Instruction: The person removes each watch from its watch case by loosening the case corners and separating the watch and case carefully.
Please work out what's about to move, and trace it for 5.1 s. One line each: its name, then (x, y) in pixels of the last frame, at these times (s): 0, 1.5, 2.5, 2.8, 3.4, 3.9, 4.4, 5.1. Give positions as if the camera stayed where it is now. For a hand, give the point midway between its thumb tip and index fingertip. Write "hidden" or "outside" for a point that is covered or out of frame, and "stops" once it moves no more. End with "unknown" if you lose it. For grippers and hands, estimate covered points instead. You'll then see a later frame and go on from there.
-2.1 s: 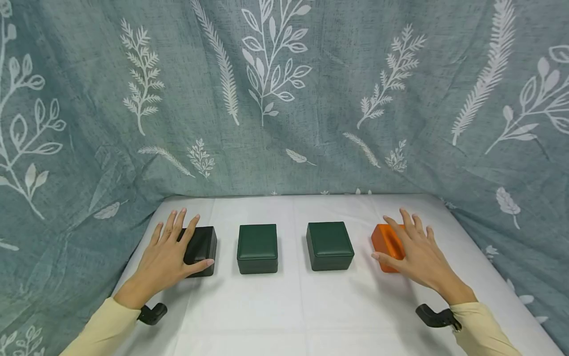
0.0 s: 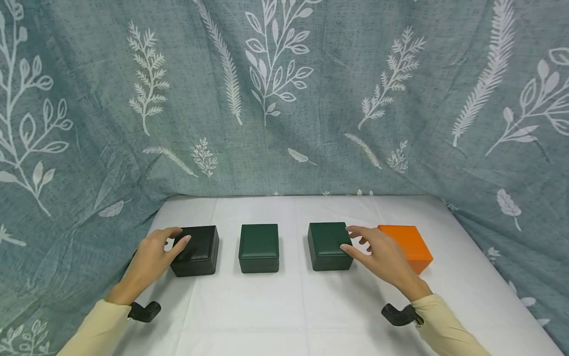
left hand: (196, 232) (189, 242) (190, 247) stops
right hand: (349, 237) (278, 251) (231, 263) (219, 264) (211, 255) (210, 248) stops

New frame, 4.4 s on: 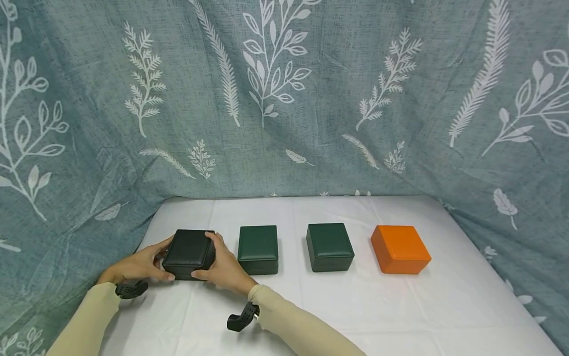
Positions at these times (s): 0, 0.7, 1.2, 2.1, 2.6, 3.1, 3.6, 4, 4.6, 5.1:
right hand: (208, 249) (209, 250) (209, 247) (209, 238) (211, 234) (214, 233) (215, 229) (216, 225) (218, 218) (221, 217)

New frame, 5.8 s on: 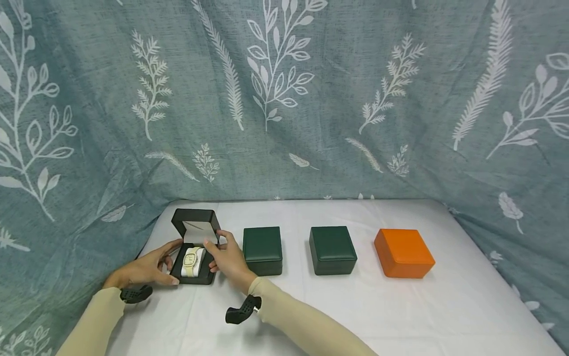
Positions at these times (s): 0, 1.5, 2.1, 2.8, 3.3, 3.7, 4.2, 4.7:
right hand: (221, 233) (215, 257) stops

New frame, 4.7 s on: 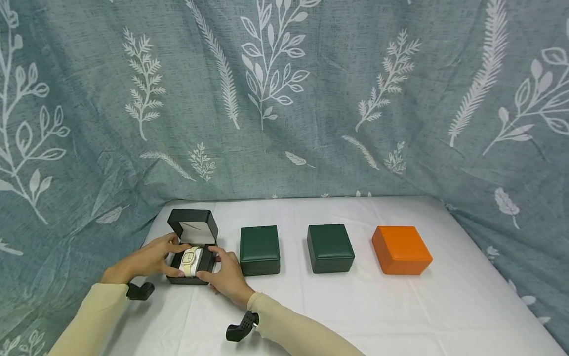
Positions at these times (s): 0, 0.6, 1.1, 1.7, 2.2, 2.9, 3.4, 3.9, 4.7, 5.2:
right hand: (213, 256) (213, 257) (213, 257) (213, 257) (213, 257) (207, 257) (202, 254) stops

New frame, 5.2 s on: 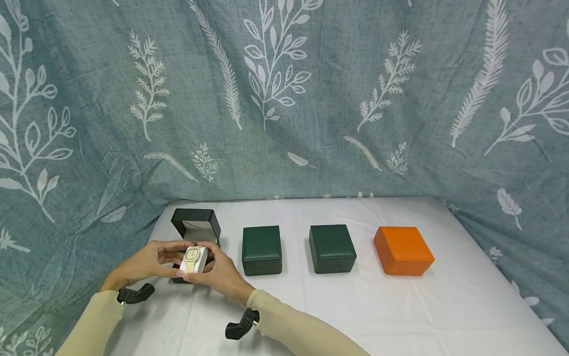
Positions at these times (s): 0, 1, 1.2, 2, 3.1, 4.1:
gold wristwatch: (193, 257) (195, 257) (195, 257) (193, 261) (199, 267) (191, 284)
right hand: (202, 256) (204, 256) (205, 256) (204, 260) (208, 267) (199, 286)

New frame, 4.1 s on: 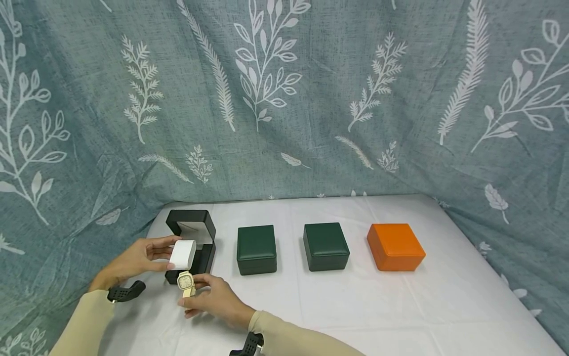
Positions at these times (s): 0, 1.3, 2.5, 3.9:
gold wristwatch: (186, 284) (183, 297) (182, 302) (182, 303)
right hand: (194, 286) (190, 292) (192, 290) (208, 264)

